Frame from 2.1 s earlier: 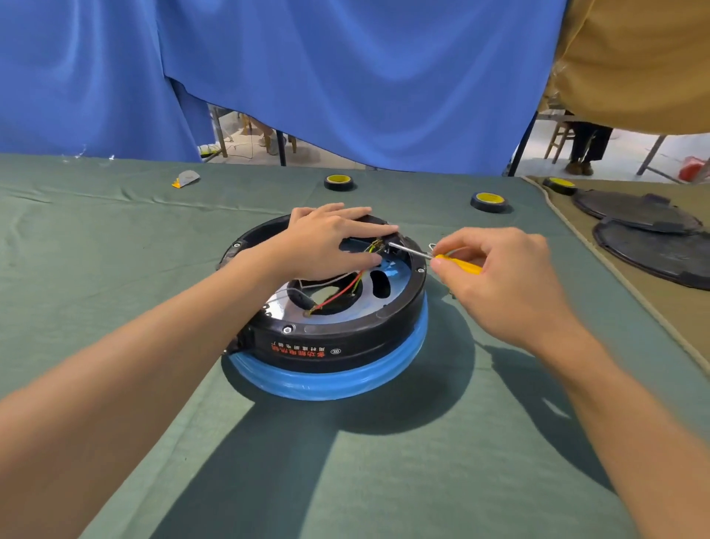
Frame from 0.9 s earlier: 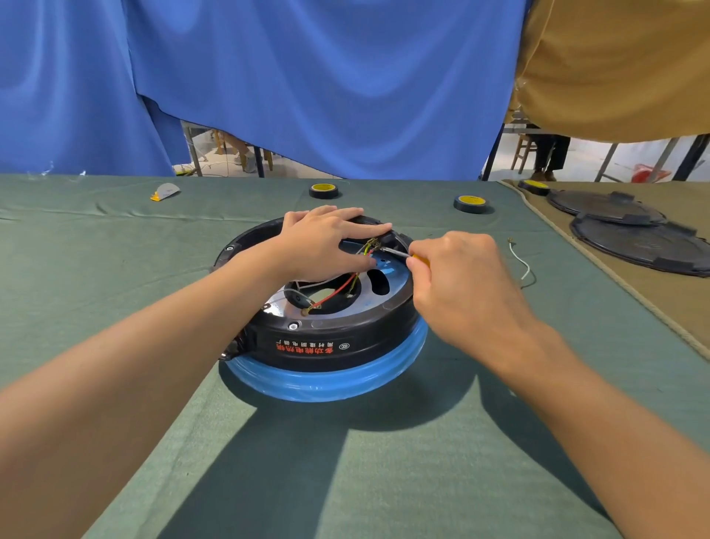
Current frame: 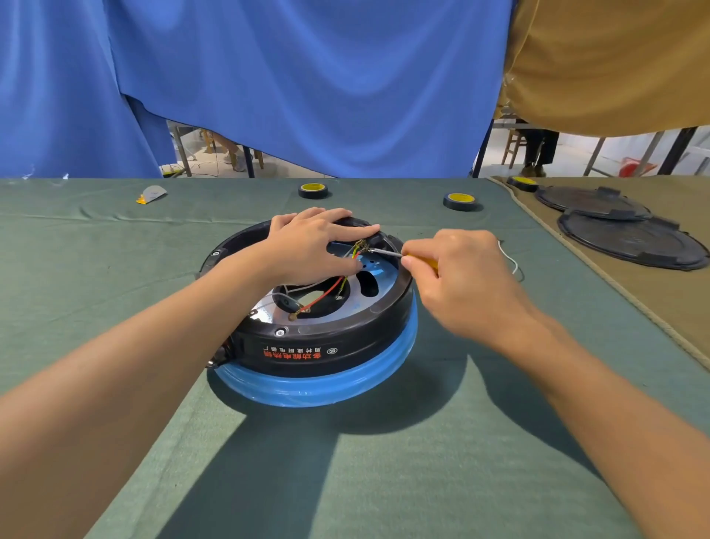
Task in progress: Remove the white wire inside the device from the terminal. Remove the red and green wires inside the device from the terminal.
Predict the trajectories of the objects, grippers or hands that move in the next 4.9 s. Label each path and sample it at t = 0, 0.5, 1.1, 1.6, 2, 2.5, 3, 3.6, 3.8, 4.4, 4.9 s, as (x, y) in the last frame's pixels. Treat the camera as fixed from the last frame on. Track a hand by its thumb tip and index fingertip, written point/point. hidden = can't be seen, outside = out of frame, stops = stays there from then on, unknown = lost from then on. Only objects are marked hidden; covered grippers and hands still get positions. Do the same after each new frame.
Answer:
yellow-handled screwdriver: (415, 259) (417, 257) (428, 240) (418, 253) (421, 253) (428, 242) (433, 224) (510, 186) (509, 195) (549, 242) (522, 283)
red wire: (326, 293) (326, 293) (326, 293) (326, 293) (326, 293) (326, 293) (348, 253) (415, 256) (441, 261) (498, 274) (473, 302)
left hand: (364, 256)/(383, 221) (363, 258)/(383, 221) (363, 256)/(383, 221) (363, 257)/(382, 221) (363, 257)/(384, 221) (362, 259)/(367, 219) (367, 259)/(357, 259) (472, 209)/(464, 215) (484, 217)/(478, 223) (434, 239)/(398, 237) (429, 237)/(395, 237)
right hand: (408, 249)/(418, 272) (408, 249)/(415, 266) (417, 235)/(415, 248) (413, 252)/(413, 259) (416, 248)/(412, 257) (422, 237)/(416, 246) (433, 229)/(430, 205) (486, 183)/(486, 195) (487, 200)/(489, 220) (526, 243)/(541, 259) (503, 285)/(513, 291)

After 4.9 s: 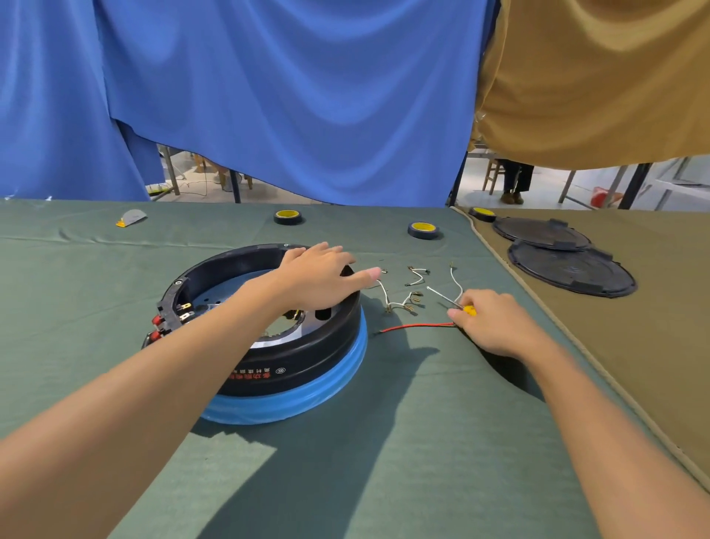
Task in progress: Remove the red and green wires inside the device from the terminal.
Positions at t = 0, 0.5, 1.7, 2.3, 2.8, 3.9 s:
round black and blue electric cooker: (260, 331) (263, 335) (257, 356) stops
yellow-handled screwdriver: (464, 308) (413, 262) (348, 284) (353, 282) (349, 285) (351, 277)
red wire: (419, 325) (383, 335) stops
left hand: (375, 266)/(352, 264) (309, 268)/(320, 248) (301, 264)/(318, 253) (292, 266)/(318, 252) (293, 261)/(319, 251) (293, 267)/(320, 254)
right hand: (448, 309)/(457, 315) (410, 265)/(404, 260) (342, 279)/(343, 285) (346, 275)/(347, 282) (343, 276)/(350, 292) (352, 275)/(347, 285)

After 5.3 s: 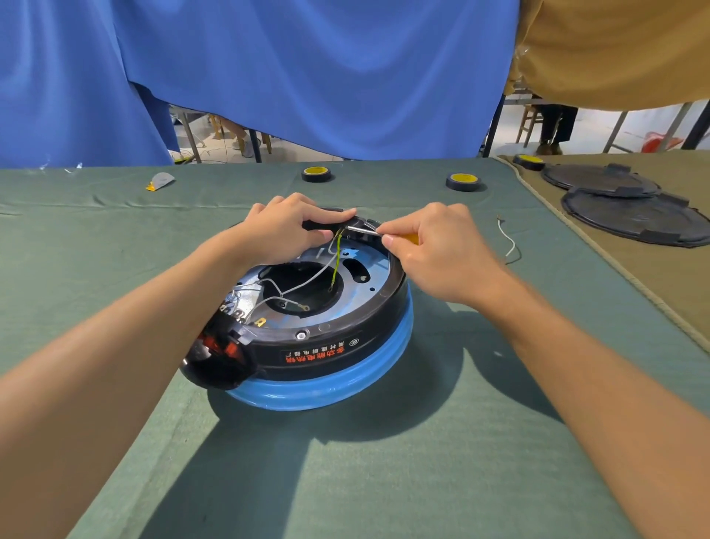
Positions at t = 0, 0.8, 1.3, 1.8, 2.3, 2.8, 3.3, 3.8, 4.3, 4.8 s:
yellow-handled screwdriver: (396, 236) (398, 237) (397, 237) (399, 232) (396, 236) (400, 232) (399, 231) (400, 214) (436, 226) (440, 228)
green and yellow wire: (337, 258) (337, 258) (337, 258) (337, 258) (337, 258) (337, 258) (337, 258) (337, 258) (337, 258) (350, 241)
left hand: (331, 223)/(359, 205) (330, 227)/(359, 204) (330, 227)/(358, 205) (329, 227)/(358, 205) (331, 227)/(358, 204) (329, 226)/(358, 207) (328, 228)/(358, 208) (326, 227)/(360, 203) (358, 236)/(336, 244) (340, 281)/(309, 284)
right hand: (395, 229)/(396, 239) (393, 229)/(398, 235) (391, 230)/(404, 252) (394, 227)/(385, 234) (392, 226)/(395, 235) (398, 229)/(380, 234) (395, 230)/(380, 234) (401, 210)/(385, 205) (437, 226)/(432, 214) (438, 227)/(433, 217)

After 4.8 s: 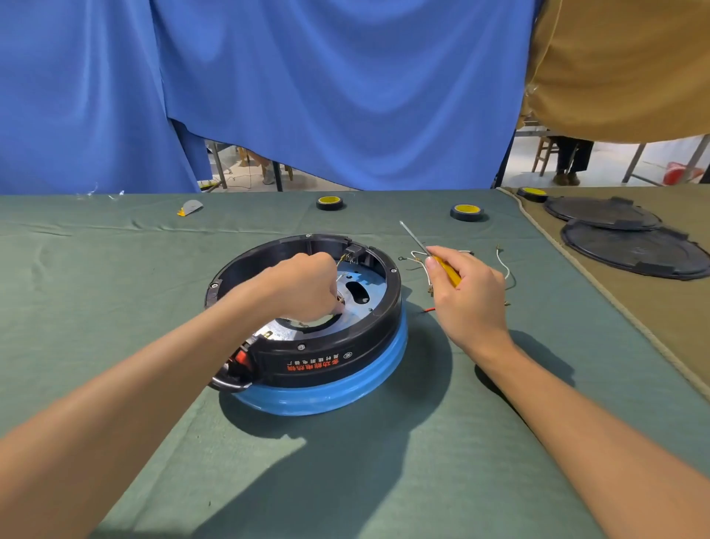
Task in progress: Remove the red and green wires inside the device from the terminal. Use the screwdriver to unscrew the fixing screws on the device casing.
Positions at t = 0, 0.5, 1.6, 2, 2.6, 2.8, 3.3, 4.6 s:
round black and blue electric cooker: (306, 323) (306, 323) (303, 329) (309, 331) (314, 326) (307, 317) (332, 310) (329, 292)
yellow-handled screwdriver: (434, 257) (474, 225) (455, 298) (470, 260) (401, 249) (404, 266) (422, 240) (411, 242)
green and yellow wire: (351, 267) (364, 249) (415, 303) (438, 328) stops
left hand: (342, 302)/(313, 304) (371, 215)/(363, 235) (349, 243)/(351, 245) (321, 250)/(331, 228) (289, 236)/(274, 239) (273, 236)/(253, 242) (263, 240)/(234, 259) (248, 250)/(266, 234)
right hand: (431, 255)/(428, 246) (462, 229)/(456, 220) (449, 316)/(444, 316) (446, 260)/(450, 270) (374, 249)/(385, 272) (375, 269)/(413, 287) (403, 236)/(428, 263) (386, 249)/(406, 266)

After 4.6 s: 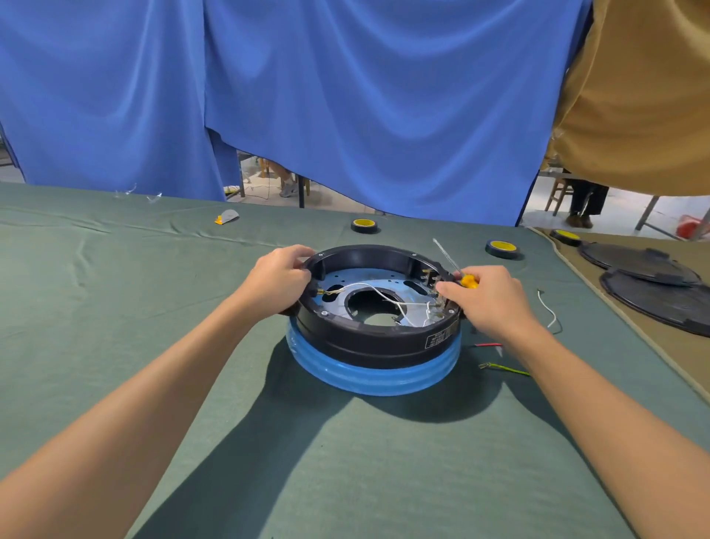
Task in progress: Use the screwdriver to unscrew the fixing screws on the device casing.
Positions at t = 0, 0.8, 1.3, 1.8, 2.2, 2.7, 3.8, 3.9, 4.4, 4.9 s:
yellow-handled screwdriver: (465, 277) (361, 302) (355, 302) (355, 303) (349, 306) (348, 307) (349, 305) (350, 305) (346, 307) (352, 306)
right hand: (439, 281)/(457, 300) (362, 297)/(375, 317) (350, 298)/(349, 301) (354, 300)/(369, 308) (346, 302)/(355, 313) (343, 304)/(350, 314) (343, 306)/(353, 314) (344, 304)/(353, 316) (337, 308)/(343, 306) (341, 304)/(338, 296)

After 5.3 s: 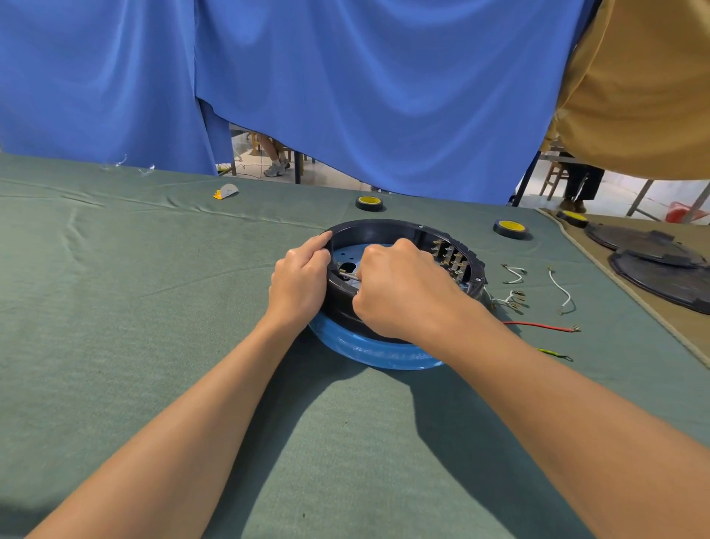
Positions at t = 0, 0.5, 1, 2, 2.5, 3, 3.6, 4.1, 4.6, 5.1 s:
yellow-handled screwdriver: (372, 282) (375, 284) (372, 231) (388, 266) (384, 276) (402, 251) (399, 247) (423, 178) (526, 168) (575, 291)
branched white wire: hidden hidden hidden hidden hidden hidden (394, 268) (418, 219) (523, 216) (581, 320)
left hand: (321, 254)/(332, 231) (321, 251)/(332, 230) (321, 250)/(332, 229) (322, 250)/(334, 230) (322, 250)/(334, 229) (322, 250)/(334, 230) (318, 251)/(332, 230) (320, 250)/(334, 231) (328, 238)/(325, 226) (409, 247)/(411, 254)
right hand: (361, 283)/(374, 286) (373, 280)/(389, 291) (345, 256)/(350, 257) (382, 258)/(378, 274) (388, 272)/(407, 292) (373, 261)/(382, 265) (399, 270)/(404, 265) (411, 202)/(424, 214) (510, 202)/(529, 213) (581, 317)/(592, 320)

